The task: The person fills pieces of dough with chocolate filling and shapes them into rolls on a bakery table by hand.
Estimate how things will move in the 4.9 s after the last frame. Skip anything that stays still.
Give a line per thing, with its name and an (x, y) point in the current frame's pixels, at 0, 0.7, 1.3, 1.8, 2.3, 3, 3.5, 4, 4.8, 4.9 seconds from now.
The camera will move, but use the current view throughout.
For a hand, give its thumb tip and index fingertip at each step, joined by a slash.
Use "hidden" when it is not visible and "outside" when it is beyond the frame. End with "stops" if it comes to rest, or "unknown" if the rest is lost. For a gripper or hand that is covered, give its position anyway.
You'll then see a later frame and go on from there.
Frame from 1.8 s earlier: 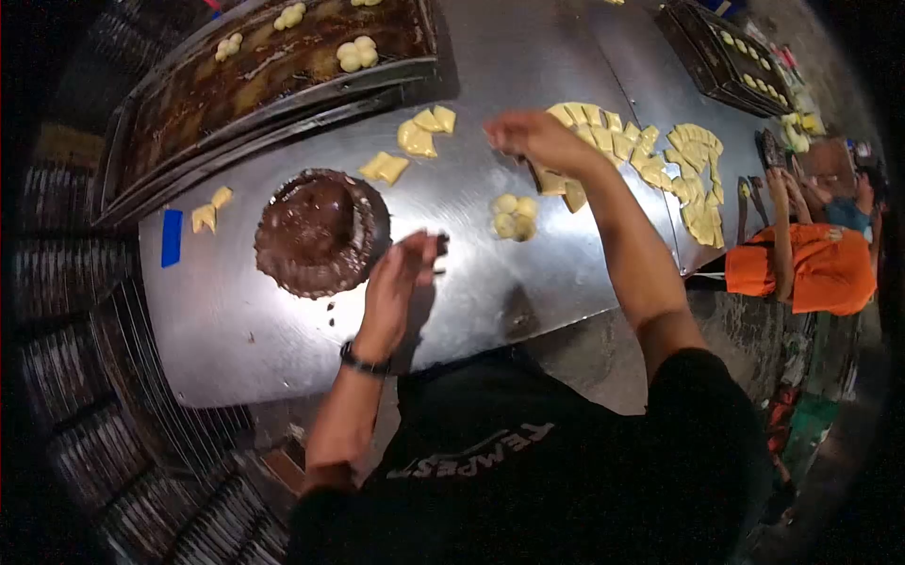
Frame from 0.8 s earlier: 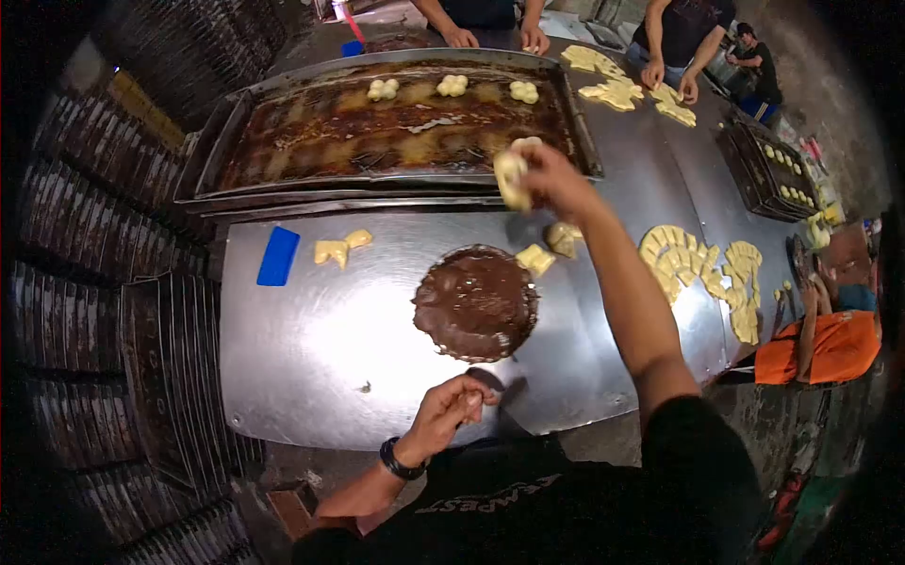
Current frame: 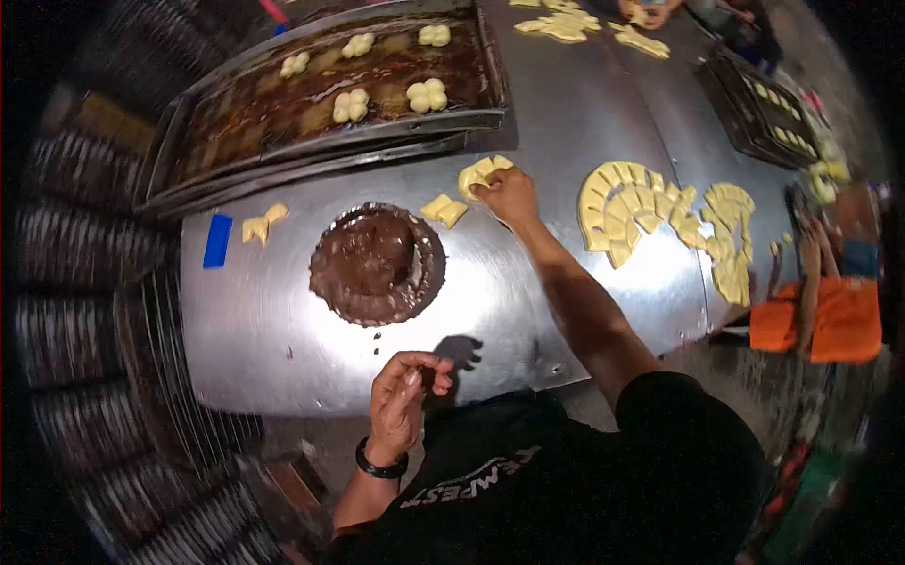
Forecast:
yellow dough piece: (472, 182) (513, 417) (419, 399) (340, 377) (513, 377) (538, 332) hidden hidden hidden (543, 228)
left hand: (411, 370)/(434, 359) (476, 375)/(462, 350) (322, 397)/(323, 389) (302, 383)/(329, 360) (502, 392)/(502, 378) (506, 386)/(507, 366) (488, 407)/(484, 392) (448, 431)/(449, 415) (449, 442)/(447, 427) (464, 452)/(461, 437)
right hand: (479, 186)/(491, 179) (508, 407)/(481, 373) (340, 305)/(331, 295) (358, 365)/(330, 340) (533, 361)/(515, 355) (556, 354)/(553, 351) (550, 310)/(546, 306) (546, 280)/(551, 279) (546, 222)/(548, 203) (537, 245)/(532, 211)

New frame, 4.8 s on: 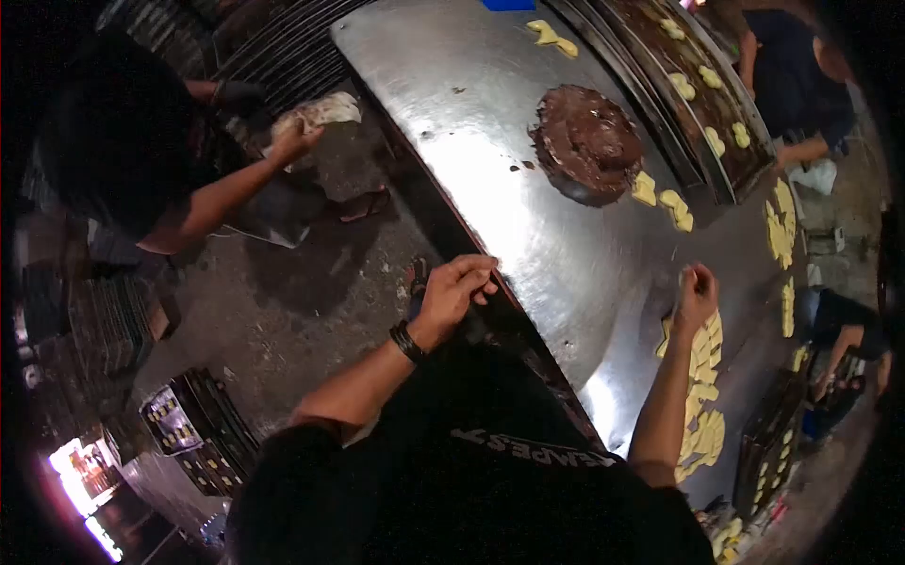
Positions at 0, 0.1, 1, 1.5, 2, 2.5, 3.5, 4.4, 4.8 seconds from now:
yellow dough piece: (646, 194) (646, 194) (664, 236) (668, 393) (646, 392) (595, 199) (638, 135) (645, 165) (585, 281)
yellow dough piece: (642, 182) (642, 182) (655, 236) (609, 319) (645, 293) stops
left hand: (486, 270)/(495, 263) (482, 292)/(491, 282) (496, 211)/(508, 202) (626, 340)/(627, 327) (665, 364)/(666, 349) (507, 209)/(512, 202) (430, 195)/(436, 189) (555, 144)/(572, 150) (575, 275)/(582, 269)
right hand: (686, 269)/(696, 265) (653, 276)/(674, 260) (668, 234)/(673, 229) (666, 403)/(680, 386) (642, 397)/(654, 369) (592, 214)/(591, 182) (640, 147)/(650, 133) (655, 179)/(655, 156) (595, 290)/(590, 257)

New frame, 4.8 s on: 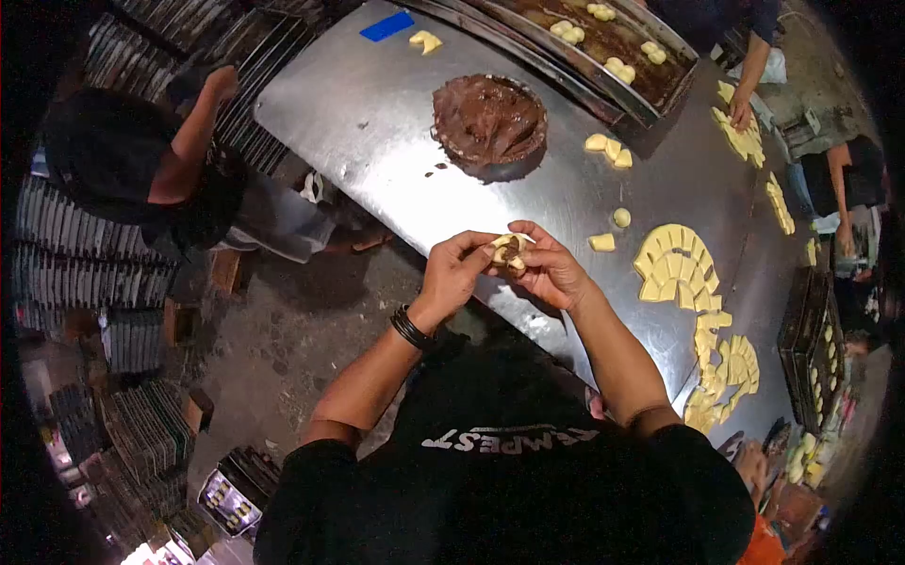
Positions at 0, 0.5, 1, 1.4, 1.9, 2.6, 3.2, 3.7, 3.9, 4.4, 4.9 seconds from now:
yellow dough piece: (509, 251) (500, 237) (587, 310) (595, 303) (605, 294) (621, 220) stops
yellow dough piece: (624, 160) (624, 160) (624, 160) (624, 160) (624, 160) (625, 159) (598, 284) (511, 242) (494, 130) (510, 220) (535, 333)
left hand: (492, 248)/(500, 241) (486, 236)/(499, 222) (562, 295)/(566, 280) (505, 262)/(508, 248) (476, 228)/(489, 223) (539, 304)/(541, 290) (598, 265)/(592, 246) (481, 224)/(487, 207) (410, 224)/(412, 216) (407, 220)/(441, 216) (516, 328)/(522, 325)
right hand: (521, 256)/(510, 227) (510, 235)/(513, 227) (584, 343)/(585, 336) (591, 325)/(587, 317) (607, 276)/(607, 279) (629, 168)/(630, 164) (600, 294)/(607, 271) (513, 248)/(499, 223) (495, 154)/(481, 140) (523, 222)/(503, 201) (551, 339)/(538, 316)

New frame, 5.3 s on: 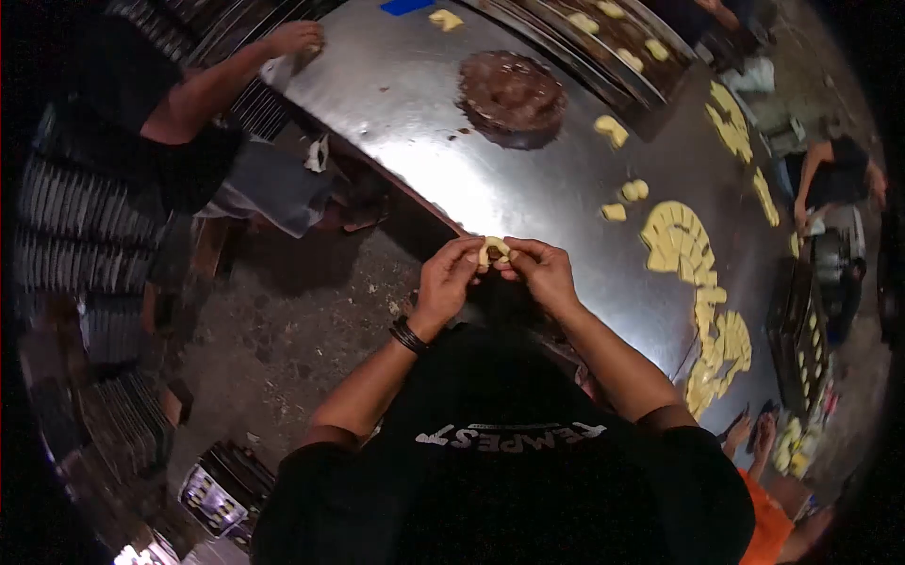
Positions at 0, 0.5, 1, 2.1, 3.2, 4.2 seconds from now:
yellow dough piece: (493, 253) (389, 297) (300, 335) (546, 275) (583, 265) hidden
left hand: (476, 254)/(484, 245) (369, 236)/(376, 221) (311, 353)/(291, 346) (537, 284)/(538, 271) (528, 245)/(532, 229) (528, 214)/(524, 179)
right hand: (512, 257)/(503, 244) (381, 234)/(385, 215) (304, 323)/(302, 316) (556, 282)/(556, 272) (589, 271)/(592, 264) (619, 285)/(625, 278)

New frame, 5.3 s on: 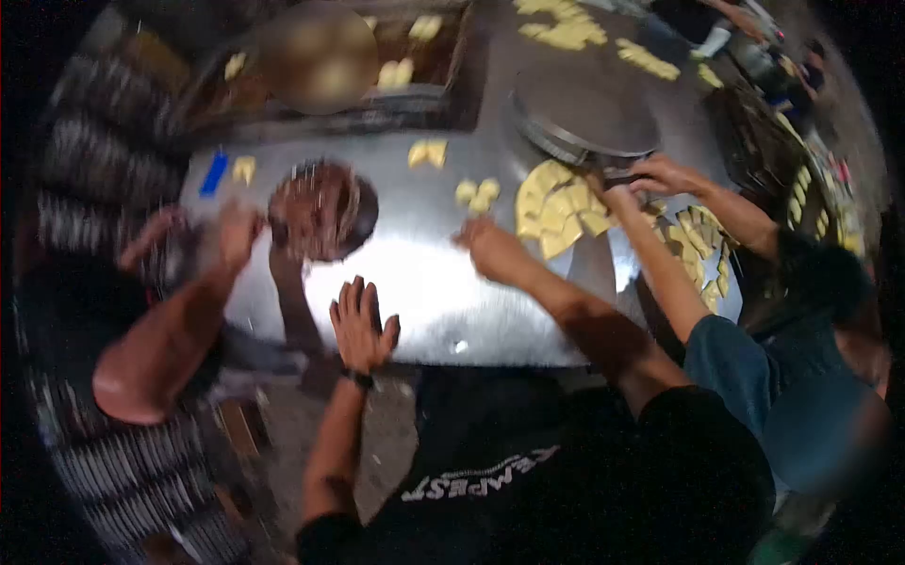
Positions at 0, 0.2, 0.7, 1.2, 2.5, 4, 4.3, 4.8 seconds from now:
yellow dough piece: (462, 239) (474, 253) (505, 314) (484, 306) (377, 261) (522, 310) (531, 284) hidden
left hand: (395, 317)/(369, 285) (396, 316)/(371, 285) (402, 306)/(379, 288) (488, 280)/(480, 273) (298, 335)/(317, 320) (531, 342)/(535, 320) (426, 321)/(430, 307) (366, 315)/(365, 306)
right hand: (475, 249)/(458, 242) (487, 257)/(478, 249) (517, 323)/(515, 304) (492, 317)/(496, 306) (371, 261)/(354, 246) (539, 328)/(534, 310) (535, 307)/(529, 293) (513, 314)/(504, 304)

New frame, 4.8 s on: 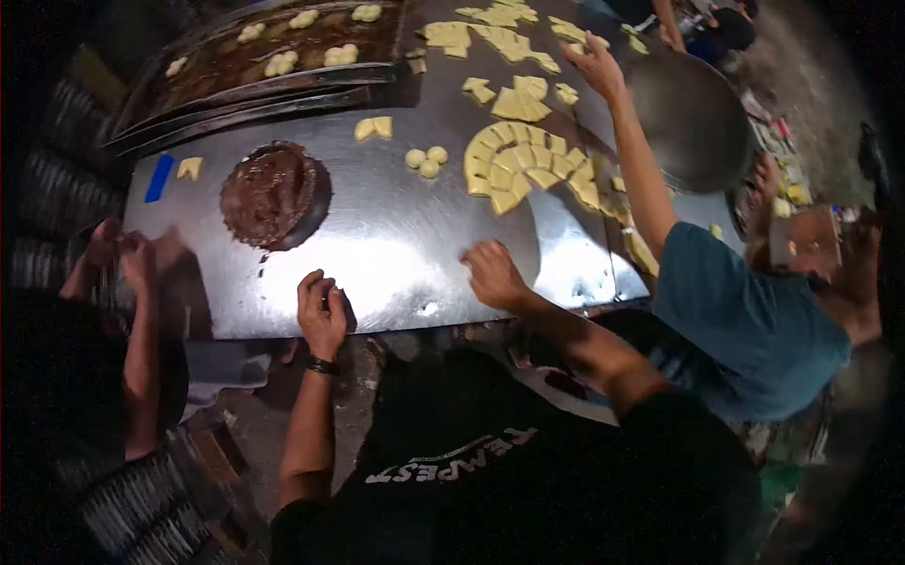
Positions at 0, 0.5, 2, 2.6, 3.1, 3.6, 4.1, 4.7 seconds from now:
yellow dough piece: (437, 155) (437, 155) (235, 44) (230, 76) stops
yellow dough piece: (414, 158) (414, 158) (224, 58) (221, 80) stops
yellow dough piece: hidden hidden (236, 60) (220, 86) stops
yellow dough piece: (428, 168) (428, 168) (245, 50) (229, 83) stops
fan of cut dough pieces: (518, 161) (518, 161) (518, 161) (518, 161) (518, 161) (516, 160) (519, 147) (418, 87)
left hand: (333, 291)/(331, 282) (339, 286)/(332, 280) (288, 290)/(285, 284) (301, 296)/(298, 288) (417, 234)/(406, 211) (500, 177)/(450, 158) (510, 155)/(499, 141) (396, 80)/(406, 50)
right hand: (475, 271)/(466, 262) (511, 240)/(509, 232) (219, 65)/(222, 30) (270, 88)/(272, 107) (555, 193)/(552, 189) (548, 147)/(548, 126) (541, 161)/(541, 131) (451, 90)/(449, 75)

